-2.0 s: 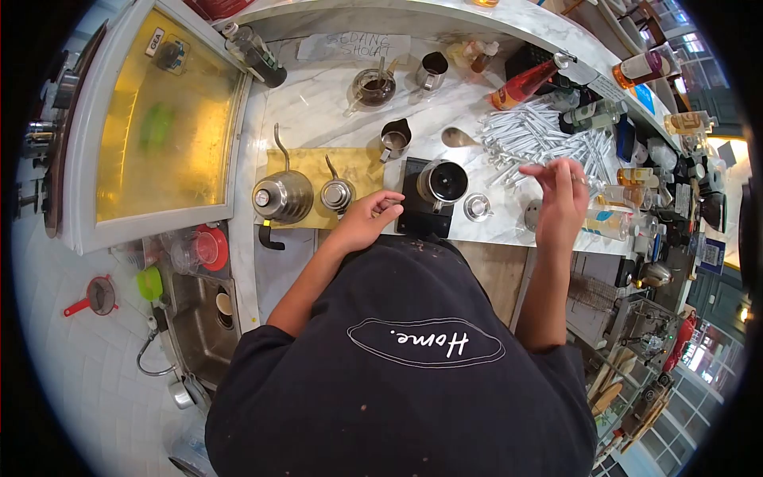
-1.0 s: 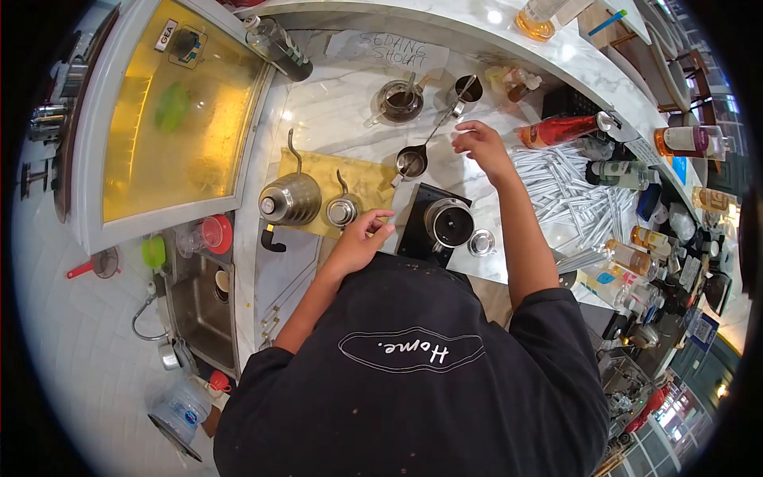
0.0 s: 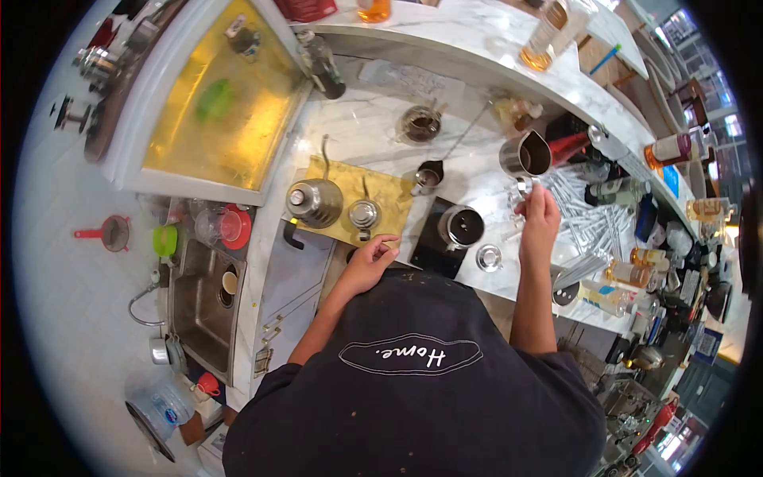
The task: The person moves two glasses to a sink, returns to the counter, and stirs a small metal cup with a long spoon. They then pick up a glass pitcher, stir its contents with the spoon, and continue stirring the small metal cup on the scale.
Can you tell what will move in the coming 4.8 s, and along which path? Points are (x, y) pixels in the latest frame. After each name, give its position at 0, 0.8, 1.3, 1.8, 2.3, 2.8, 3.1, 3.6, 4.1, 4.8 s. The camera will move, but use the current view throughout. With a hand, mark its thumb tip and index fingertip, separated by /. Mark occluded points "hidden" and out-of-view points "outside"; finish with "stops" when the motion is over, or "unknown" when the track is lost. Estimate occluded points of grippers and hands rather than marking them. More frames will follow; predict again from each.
large steel milk pitcher: (526, 155) (120, 134) (90, 122) stops
left hand: (396, 249)/(396, 238) (244, 263)/(245, 251) (228, 265)/(229, 252) (229, 268)/(229, 256) (250, 257)/(253, 245) (334, 254)/(338, 239) (398, 269)/(403, 255) (429, 278)/(429, 267) (429, 273)/(429, 261) (347, 262)/(351, 254)
right hand: (537, 185)/(523, 194) (123, 142)/(137, 147) (83, 113)/(93, 118) (83, 122)/(92, 117) (290, 198)/(286, 196) (443, 238)/(437, 228) (513, 248)/(516, 238) (481, 267)/(495, 244) (475, 275)/(488, 254) (386, 267)/(396, 258)

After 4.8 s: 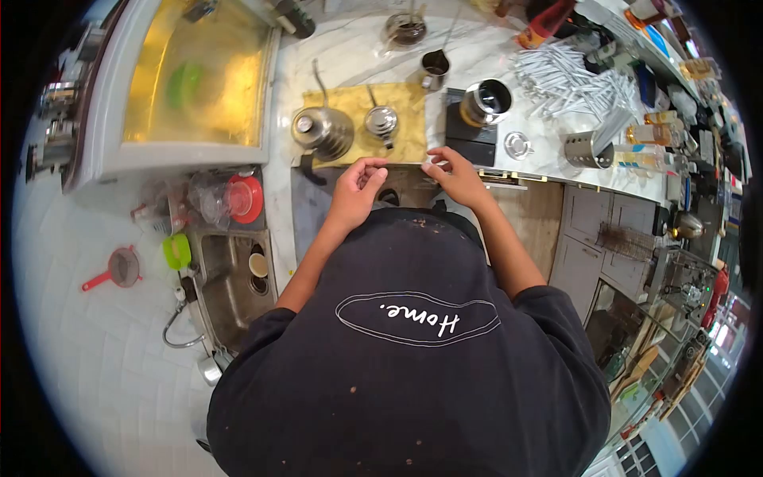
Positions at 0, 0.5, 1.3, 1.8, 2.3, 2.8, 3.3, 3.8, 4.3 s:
small steel gooseneck kettle: (381, 122) (381, 122) (420, 162) (546, 153) (560, 118) (549, 106) (560, 95) (556, 105) (557, 96)
left hand: (383, 168)/(383, 161) (338, 194)/(340, 185) (354, 195)/(357, 187) (411, 171)/(413, 167) (480, 134)/(472, 124) (488, 130)/(486, 126) (485, 121)/(487, 122) (486, 124)/(482, 122) (478, 126)/(476, 120)
right hand: (425, 163)/(430, 153) (391, 125)/(385, 138) (442, 159)/(442, 183) (566, 156)/(562, 176) (576, 115)/(580, 132) (558, 103)/(570, 114) (571, 94)/(582, 106) (565, 104)/(579, 113) (566, 96)/(578, 105)

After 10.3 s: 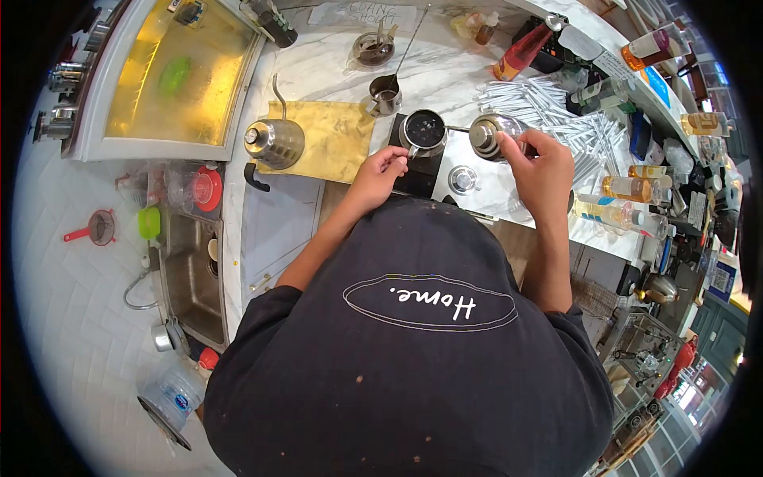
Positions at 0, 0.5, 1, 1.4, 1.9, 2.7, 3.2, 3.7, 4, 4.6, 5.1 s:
small steel gooseneck kettle: (495, 136) (489, 131) (488, 130) (483, 135) (486, 137) (480, 142) (483, 143) (492, 146) (472, 147) (328, 131) (322, 135)
right hand: (501, 134)/(517, 149) (495, 131)/(514, 147) (493, 130)/(512, 145) (491, 134)/(508, 147) (495, 135)/(512, 150) (492, 138)/(506, 151) (494, 140)/(508, 153) (513, 142)/(512, 162) (502, 152)/(495, 169) (344, 146)/(342, 152) (327, 149)/(324, 155)

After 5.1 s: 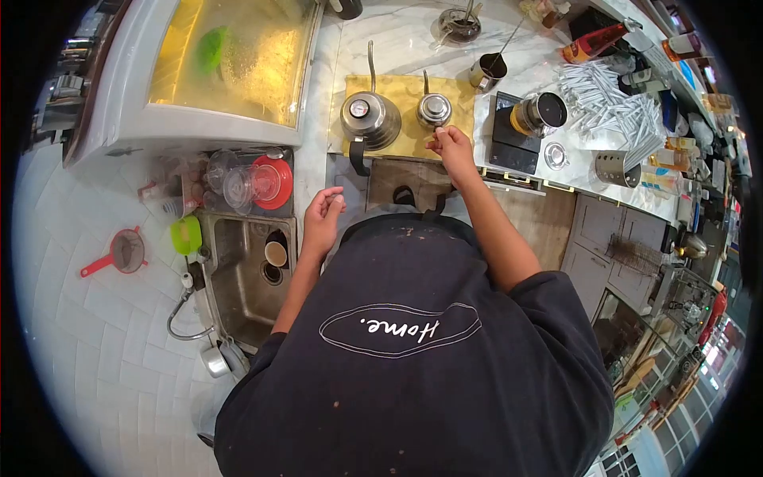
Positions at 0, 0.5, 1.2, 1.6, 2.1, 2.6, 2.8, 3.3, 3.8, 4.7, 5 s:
long metal bar spoon: (509, 41) (509, 41) (509, 41) (509, 31) (600, 75) (624, 134) (610, 132) stops
left hand: (341, 195)/(342, 187) (369, 175)/(370, 165) (514, 134)/(510, 123) (522, 133)/(517, 124) (542, 134)/(535, 126) stops
right hand: (438, 125)/(433, 132) (478, 169)/(478, 168) (549, 45)/(543, 47) (510, 22)/(504, 27) (639, 86)/(625, 80) (638, 136)/(631, 132) (621, 131)/(616, 127) stops

